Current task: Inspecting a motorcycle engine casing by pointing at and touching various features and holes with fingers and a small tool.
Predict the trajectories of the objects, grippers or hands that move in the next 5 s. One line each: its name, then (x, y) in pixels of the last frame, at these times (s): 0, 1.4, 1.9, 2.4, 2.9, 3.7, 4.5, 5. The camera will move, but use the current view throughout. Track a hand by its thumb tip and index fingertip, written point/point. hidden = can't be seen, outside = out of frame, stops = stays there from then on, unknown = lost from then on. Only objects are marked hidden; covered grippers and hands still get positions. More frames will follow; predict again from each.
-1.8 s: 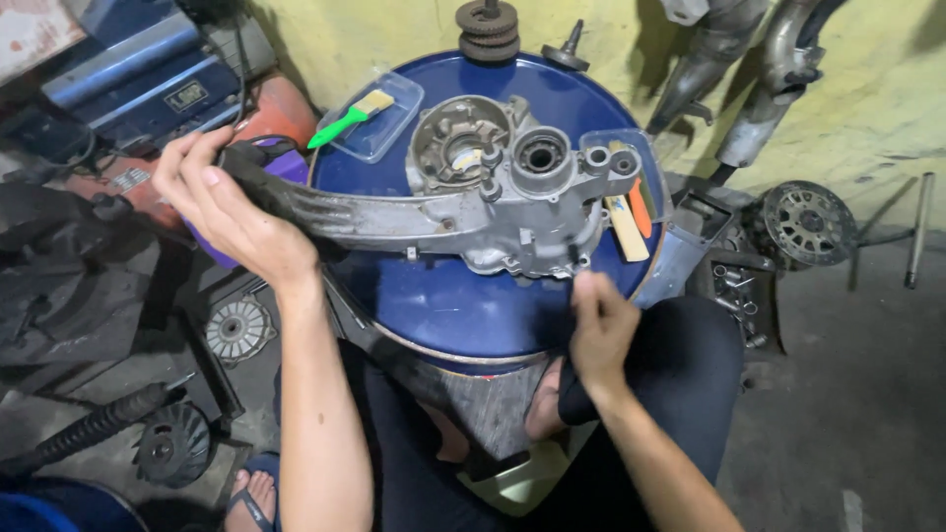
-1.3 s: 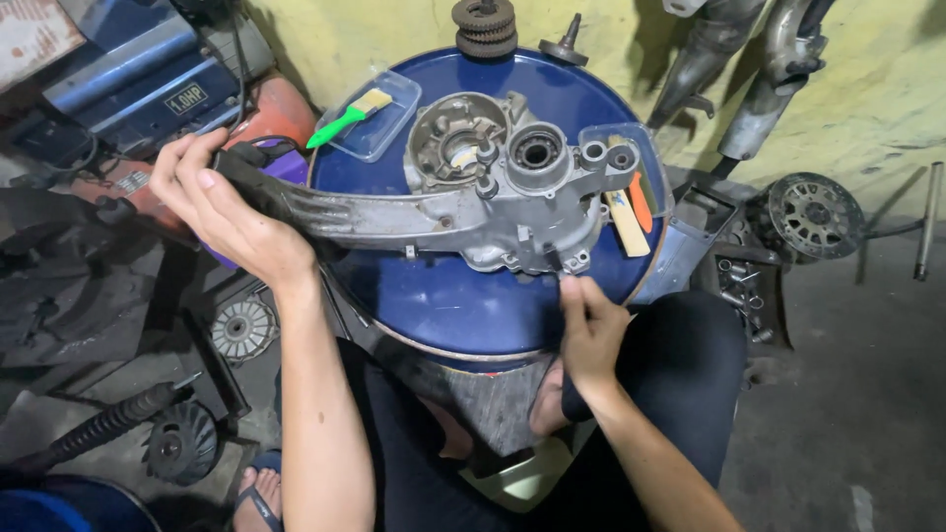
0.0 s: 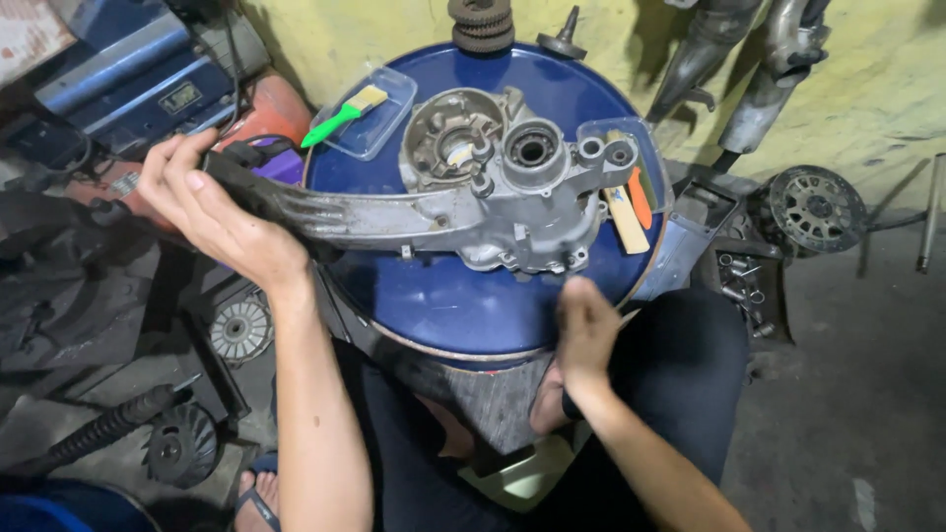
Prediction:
small black wire brush: (568, 275) (540, 267) (546, 265) (535, 271) (530, 273) (540, 277) (545, 252) (541, 268)
long silver engine casing: (464, 216) (460, 216) (457, 216) (455, 217) stops
right hand: (576, 283)/(572, 321) (554, 277)/(548, 318) (560, 271)/(557, 313) (545, 284)/(536, 320) (538, 286)/(536, 305) (545, 292)/(583, 309) (548, 262)/(586, 294) (543, 279)/(577, 302)

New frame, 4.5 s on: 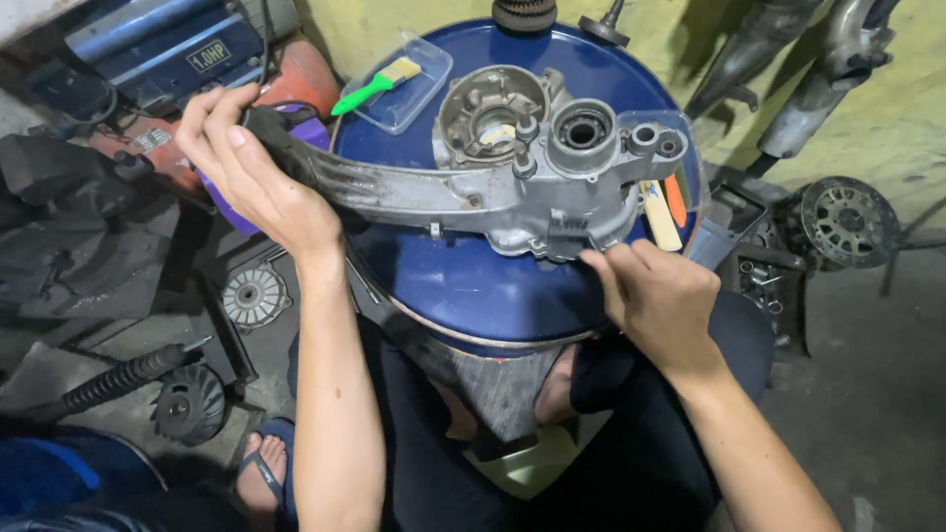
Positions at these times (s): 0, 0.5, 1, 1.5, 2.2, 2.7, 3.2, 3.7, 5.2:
small black wire brush: (585, 239) (578, 256) (572, 256) (570, 257) (570, 260) (562, 255) (558, 252) (553, 247) (574, 259)
right hand: (588, 250)/(624, 286) (579, 267)/(612, 293) (575, 268)/(598, 285) (575, 264)/(591, 286) (572, 267)/(594, 293) (570, 260)/(593, 292) (560, 261)/(597, 294) (558, 257)/(595, 291) (586, 271)/(580, 307)

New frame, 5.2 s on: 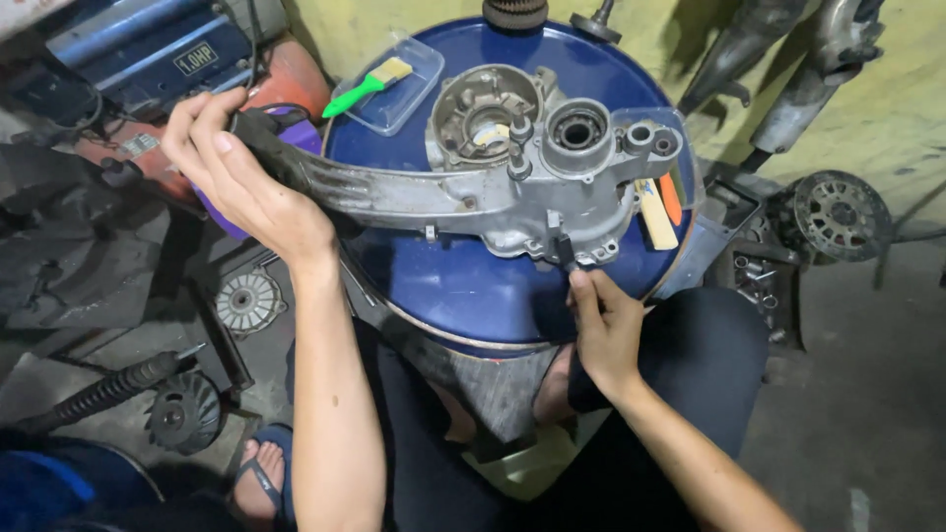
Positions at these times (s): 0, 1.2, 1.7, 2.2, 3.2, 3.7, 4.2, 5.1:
small black wire brush: (569, 262) (559, 258) (574, 258) (577, 257) (573, 229) (576, 249) (578, 240) (597, 239)
right hand: (581, 273)/(576, 310) (570, 272)/(567, 311) (582, 271)/(579, 308) (586, 268)/(588, 308) (586, 235)/(583, 279) (590, 255)/(589, 298) (590, 245)/(591, 289) (603, 249)/(594, 268)

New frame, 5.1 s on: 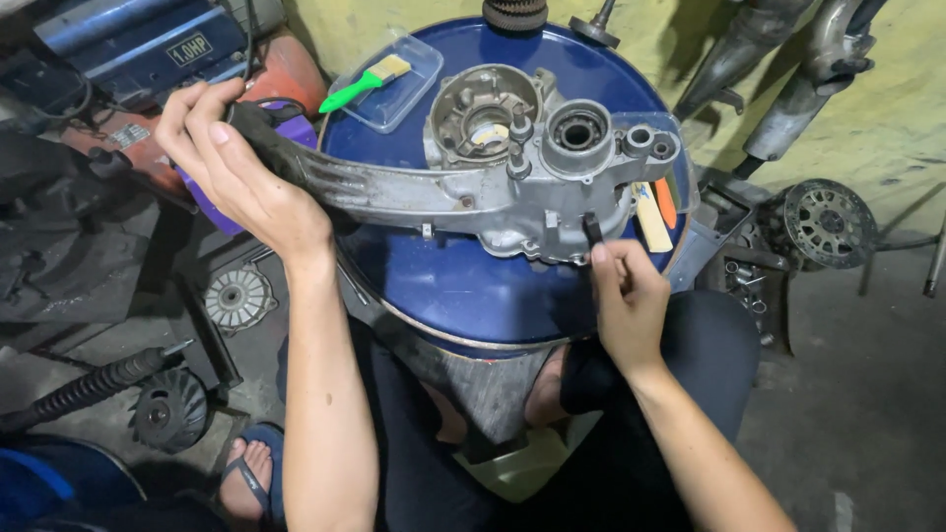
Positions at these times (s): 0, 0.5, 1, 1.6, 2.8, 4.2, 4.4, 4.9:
small black wire brush: (596, 239) (597, 223) (595, 207) (596, 216) (588, 198) (560, 194) (544, 189) (541, 186)
right hand: (602, 250)/(592, 268) (604, 229)/(606, 252) (601, 209)/(613, 234) (601, 217)/(612, 234) (601, 197)/(627, 233) (567, 194)/(610, 236) (549, 192)/(592, 230) (548, 192)/(591, 227)

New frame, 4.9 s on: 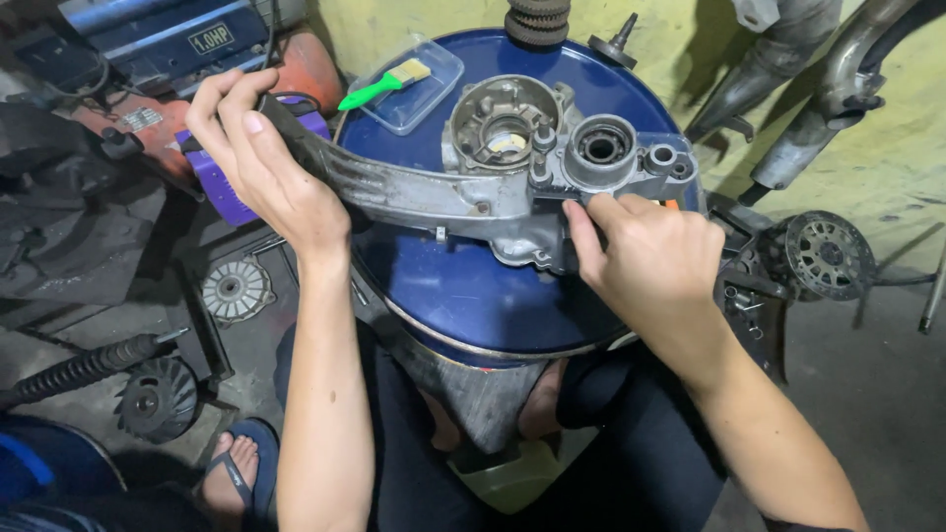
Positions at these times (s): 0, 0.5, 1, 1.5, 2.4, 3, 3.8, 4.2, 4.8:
small black wire brush: (566, 197) (599, 209) (576, 202) (589, 205) (568, 199) (603, 212) (602, 210) (560, 200) (565, 200)
right hand: (573, 203)/(613, 240) (605, 212)/(648, 262) (582, 206)/(625, 249) (595, 209)/(640, 251) (571, 203)/(613, 241) (606, 214)/(654, 265) (604, 217)/(651, 265) (564, 204)/(607, 245) (568, 203)/(611, 242)

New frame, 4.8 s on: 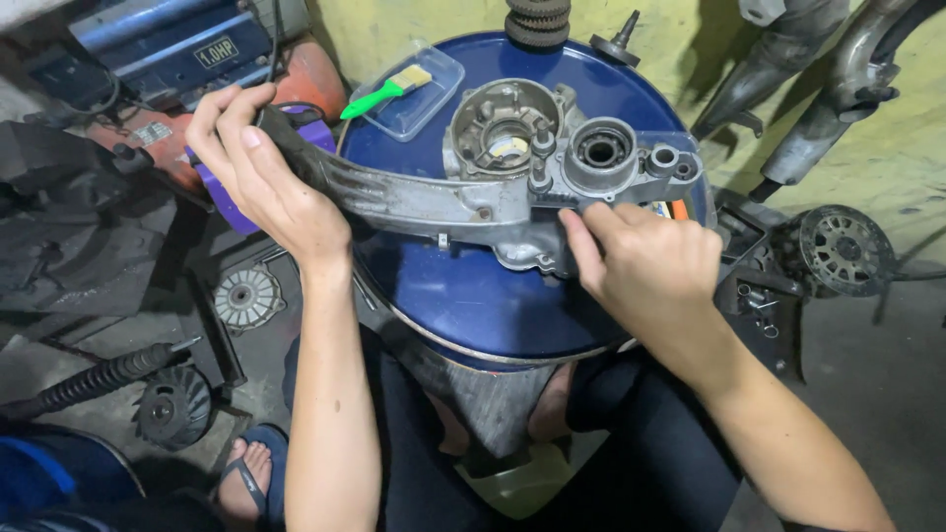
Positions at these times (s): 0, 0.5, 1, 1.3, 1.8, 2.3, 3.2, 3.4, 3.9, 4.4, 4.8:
small black wire brush: (563, 205) (606, 219) (562, 207) (609, 219) (561, 208) (580, 210) (552, 205) (556, 209) (564, 207) (606, 217) (562, 198)
right hand: (566, 208)/(611, 247) (611, 219)/(661, 270) (566, 211)/(611, 249) (614, 222)/(663, 270) (562, 211)/(610, 251) (584, 212)/(631, 258) (555, 209)/(598, 247) (558, 213)/(605, 249) (567, 209)/(611, 245) (611, 221)/(658, 272) (566, 203)/(610, 245)

